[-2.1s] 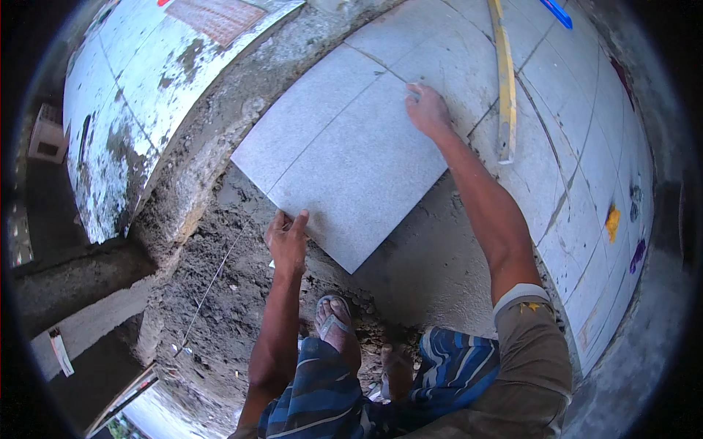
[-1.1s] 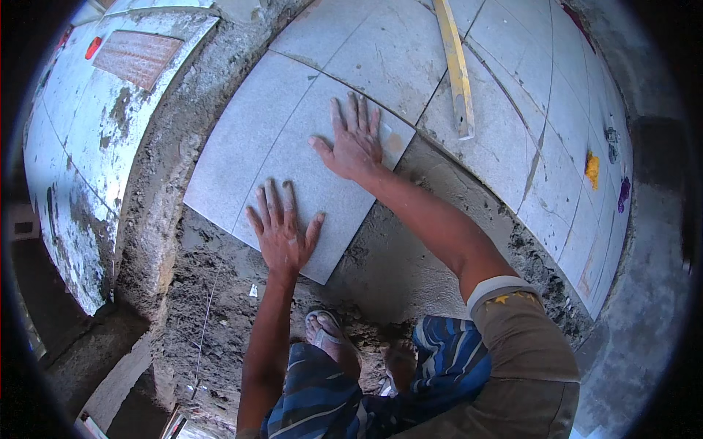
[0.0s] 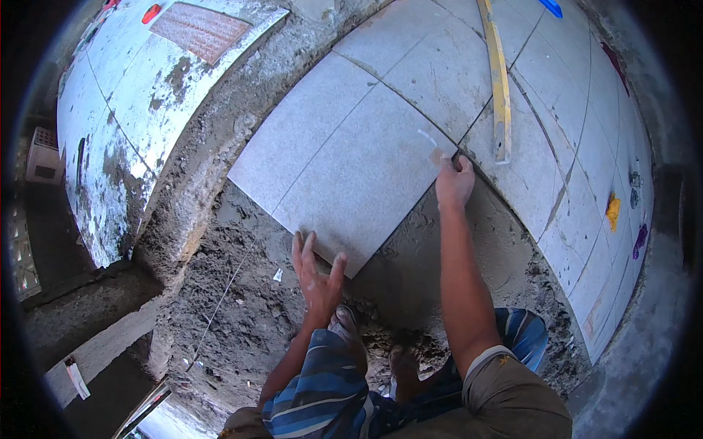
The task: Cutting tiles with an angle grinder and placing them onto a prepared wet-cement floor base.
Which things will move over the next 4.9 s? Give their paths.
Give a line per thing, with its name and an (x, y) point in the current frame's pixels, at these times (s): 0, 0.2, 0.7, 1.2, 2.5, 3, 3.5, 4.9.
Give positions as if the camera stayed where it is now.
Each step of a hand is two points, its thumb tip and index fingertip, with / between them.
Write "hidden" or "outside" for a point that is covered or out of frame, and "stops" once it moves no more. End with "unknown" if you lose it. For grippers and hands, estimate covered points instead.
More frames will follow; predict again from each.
square light grey floor tile: (343, 159) (345, 159) (346, 158) (343, 159) (440, 282) (316, 341) (80, 54) (43, 157)
left hand: (342, 255)/(310, 232) (353, 278)/(330, 247) (357, 280)/(336, 248) (366, 279)/(337, 241) (369, 345)/(373, 343) unknown
right hand: (443, 152)/(456, 153) (454, 145)/(458, 151) (463, 143)/(464, 147) (453, 144)/(454, 147) (554, 243)/(557, 259) (655, 274)/(629, 318) unknown

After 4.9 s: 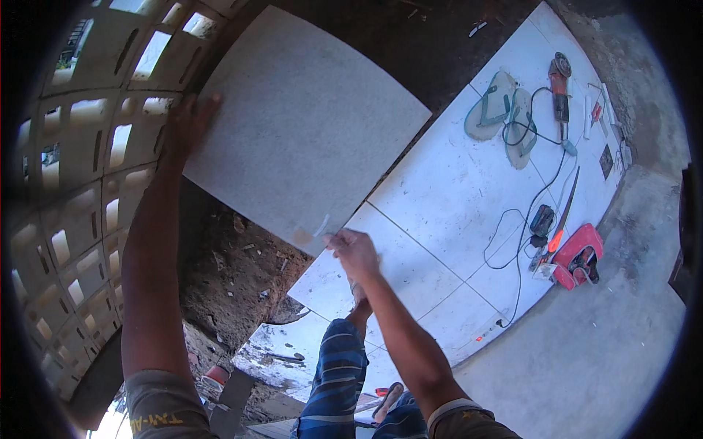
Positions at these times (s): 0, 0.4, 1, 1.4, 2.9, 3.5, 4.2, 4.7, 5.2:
red and black corded angle grinder: (560, 88) (560, 88) (560, 86) (519, 67) (282, 34) (287, 38) (301, 49) (309, 54) (321, 61)
left hand: (212, 98)/(191, 97) (198, 111)/(177, 99) (422, 183)/(410, 166) (478, 120)/(464, 100) (308, 166)/(255, 160) unknown
right hand: (323, 237)/(326, 245) (409, 233)/(410, 227) (554, 105)/(566, 106) (514, 104)/(507, 93) (284, 59)/(292, 56) (288, 63)/(294, 59) (300, 73)/(309, 70) (310, 79)/(319, 78) (323, 86)/(332, 85)

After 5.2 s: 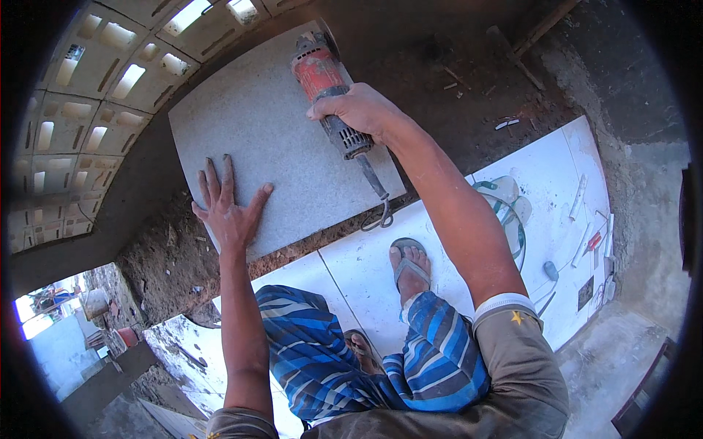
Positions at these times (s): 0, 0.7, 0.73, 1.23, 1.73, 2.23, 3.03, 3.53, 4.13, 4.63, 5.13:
red and black corded angle grinder: (325, 90) (337, 107) (337, 108) (345, 117) (350, 130) (354, 136) (350, 134) (360, 156) (366, 162) (372, 172) (376, 181)
right hand: (313, 116)/(325, 119) (327, 137)/(340, 141) (327, 137)/(341, 142) (336, 151)/(348, 148) (343, 164)/(354, 158) (349, 174)/(359, 168) (344, 173)/(356, 168) (354, 196)/(365, 185) (361, 202)/(369, 191) (367, 211)/(374, 201) (372, 222)/(380, 212)

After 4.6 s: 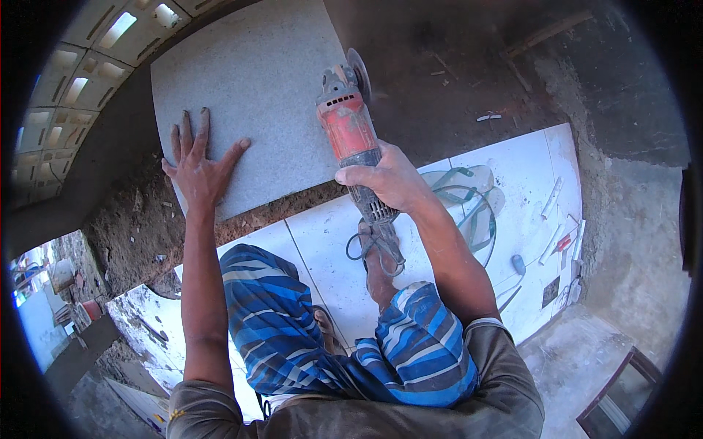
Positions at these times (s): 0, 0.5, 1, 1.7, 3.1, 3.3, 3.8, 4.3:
red and black corded angle grinder: (353, 138) (357, 149) (366, 161) (376, 178) (385, 214) (385, 219) (389, 228) (417, 206)
right hand: (343, 177)/(351, 168) (348, 188)/(356, 180) (351, 200)/(358, 190) (354, 214)/(361, 200) (360, 236)/(366, 220) (361, 239)/(365, 220) (362, 242)/(368, 227) (393, 231)/(393, 199)

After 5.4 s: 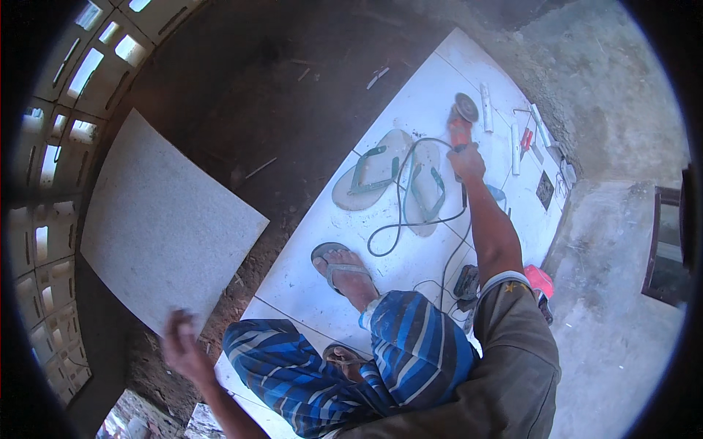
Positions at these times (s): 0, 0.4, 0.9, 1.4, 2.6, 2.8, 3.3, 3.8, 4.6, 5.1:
square light grey floor tile: (165, 225) (164, 236) (170, 229) (189, 295) hidden hidden hidden hidden outside outside
left hand: (183, 325)/(174, 311) (144, 315)/(140, 316) (118, 293)/(122, 294) (159, 359)/(185, 366) outside outside outside outside outside outside
right hand: (449, 153)/(471, 148) (451, 151)/(476, 156) (348, 208)/(342, 201) (240, 350)/(267, 245) unknown

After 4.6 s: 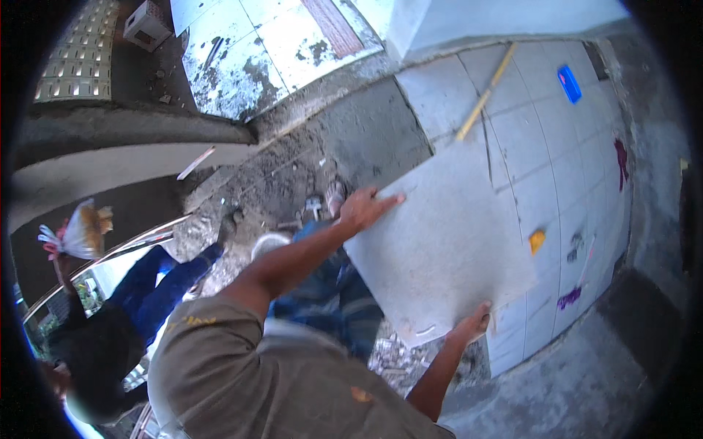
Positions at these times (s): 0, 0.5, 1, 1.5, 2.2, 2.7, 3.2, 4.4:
square light grey floor tile: (442, 241) (391, 174) (387, 170) (386, 168) (378, 166) (378, 169) (377, 171) (372, 127)
left hand: (403, 199)/(378, 199) (360, 155)/(347, 161) (359, 152)/(348, 153) (356, 153)/(345, 156) (347, 156)/(337, 161) (347, 158)/(337, 160) (346, 158)/(336, 159) (345, 150)/(343, 153)
right hand: (488, 302)/(485, 304) (434, 191)/(431, 198) (430, 188)/(426, 193) (428, 185)/(424, 191) (423, 179)/(421, 185) (422, 185)/(418, 192) (420, 190)/(416, 197) (411, 106)/(420, 102)

